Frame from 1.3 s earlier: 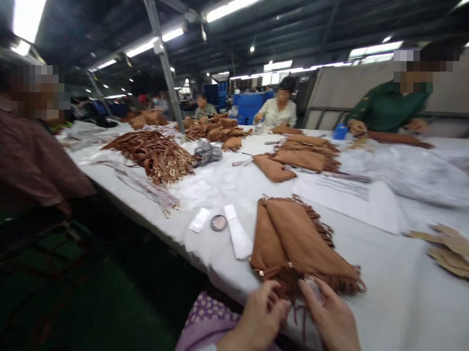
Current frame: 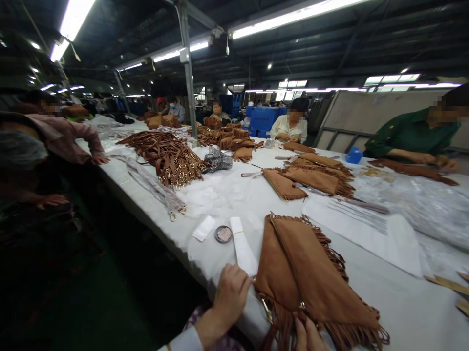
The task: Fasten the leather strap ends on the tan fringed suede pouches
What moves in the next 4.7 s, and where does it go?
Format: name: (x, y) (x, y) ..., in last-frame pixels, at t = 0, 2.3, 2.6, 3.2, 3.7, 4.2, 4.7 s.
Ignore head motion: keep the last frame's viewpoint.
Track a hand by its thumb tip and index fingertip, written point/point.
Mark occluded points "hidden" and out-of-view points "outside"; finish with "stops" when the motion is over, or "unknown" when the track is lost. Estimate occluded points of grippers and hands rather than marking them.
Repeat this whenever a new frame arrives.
small clear plastic sleeve: hidden (229, 242) (276, 292) (286, 336) (271, 342) (280, 344) outside
left hand: (248, 278)/(250, 281) (237, 247)/(234, 244) (273, 300)/(268, 295) (292, 324)/(293, 333) (272, 350)/(262, 347) (292, 334)/(286, 338) outside

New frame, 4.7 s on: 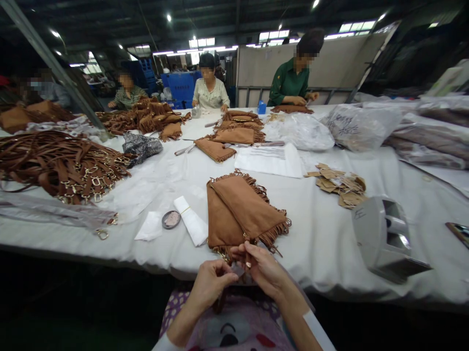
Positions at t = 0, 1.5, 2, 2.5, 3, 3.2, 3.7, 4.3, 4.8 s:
small clear plastic sleeve: (236, 271) (225, 285) (231, 279) (234, 265) (239, 258) (241, 256) stops
left hand: (237, 275)/(231, 279) (236, 264)/(237, 270) (241, 257)/(244, 260) (244, 243)/(243, 250) (243, 235)/(244, 244) (246, 234)/(243, 246) (252, 243)/(246, 246) (243, 236)/(245, 243) (243, 238)/(242, 239)
right hand: (246, 242)/(239, 251) (243, 238)/(239, 243) (242, 235)/(239, 239) (243, 235)/(240, 241) (252, 239)/(246, 242) (251, 235)/(250, 241) (252, 237)/(250, 242) (254, 238)/(250, 244) (245, 242)/(248, 250)

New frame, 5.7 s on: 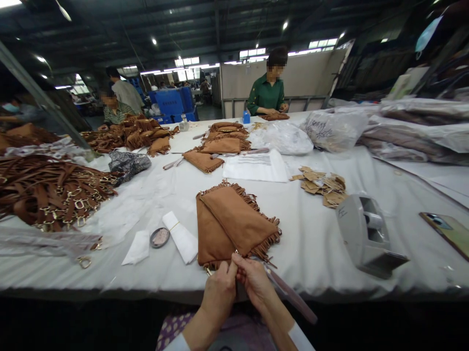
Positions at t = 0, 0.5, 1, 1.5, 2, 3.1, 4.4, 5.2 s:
left hand: (229, 272)/(238, 259) (240, 262)/(238, 271) (238, 254)/(234, 268) (237, 260)/(235, 274) (235, 260)/(234, 275) (232, 265)/(232, 276) (230, 257)/(230, 273) (239, 264)/(237, 278)
right hand: (235, 253)/(237, 263) (234, 252)/(239, 266) (236, 256)/(237, 267) (429, 256)/(415, 261) (419, 264)/(409, 269) (236, 261)/(240, 272) (232, 264)/(239, 260) (247, 253)/(244, 241)

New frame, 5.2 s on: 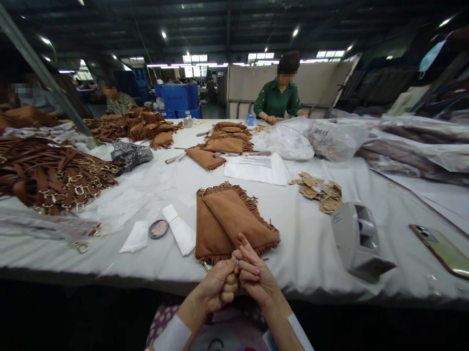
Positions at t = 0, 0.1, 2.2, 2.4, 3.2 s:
tan fringed suede pouch: (238, 220) (238, 220) (230, 144) stops
tan fringed suede pouch: (210, 229) (210, 229) (210, 229) (221, 224) (231, 207)
left hand: (237, 259)/(233, 272) (238, 259)/(234, 272) (212, 177)/(210, 181) (201, 207)/(200, 209) (224, 215)/(221, 219)

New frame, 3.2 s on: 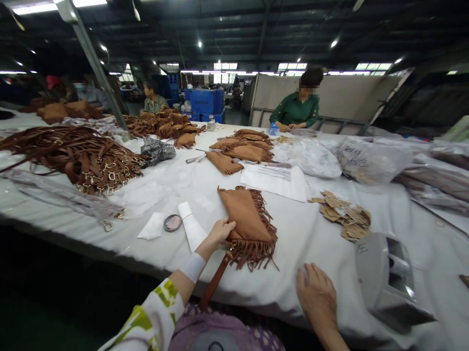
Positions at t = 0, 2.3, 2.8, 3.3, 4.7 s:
left hand: (236, 221)/(233, 225) (185, 231)/(184, 228) (194, 238)/(194, 231) (196, 243)/(200, 243) (219, 264)/(213, 267)

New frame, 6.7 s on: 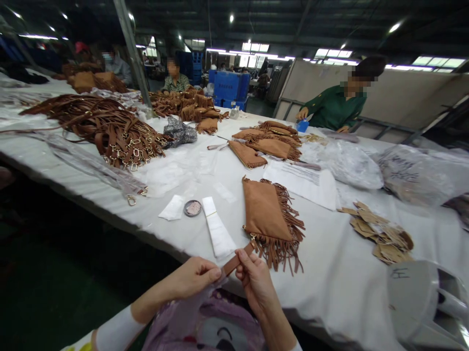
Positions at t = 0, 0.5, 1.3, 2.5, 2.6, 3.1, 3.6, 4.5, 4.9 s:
tan fringed suede pouch: (264, 210) (264, 209) (260, 215) (262, 217) (262, 217) (261, 219) (261, 220) stops
long clear plastic sleeve: (195, 304) (201, 299) (194, 302) (211, 284) (213, 284) (211, 287) (219, 281) (215, 286) (220, 283)
left hand: (225, 269)/(213, 284) (231, 271)/(231, 276) (224, 271)/(218, 285) (230, 277)/(223, 282) (233, 272)/(229, 281) (241, 265)/(236, 276) (245, 257)/(240, 263) (244, 265)/(239, 266) (243, 244)/(240, 256)
right hand: (239, 249)/(238, 254) (243, 247)/(242, 251) (247, 243)/(244, 247) (247, 245)/(248, 248) (247, 245)/(247, 249) (250, 241)/(248, 250) (248, 243)/(249, 253) (245, 247)/(247, 256) (248, 245)/(247, 255)

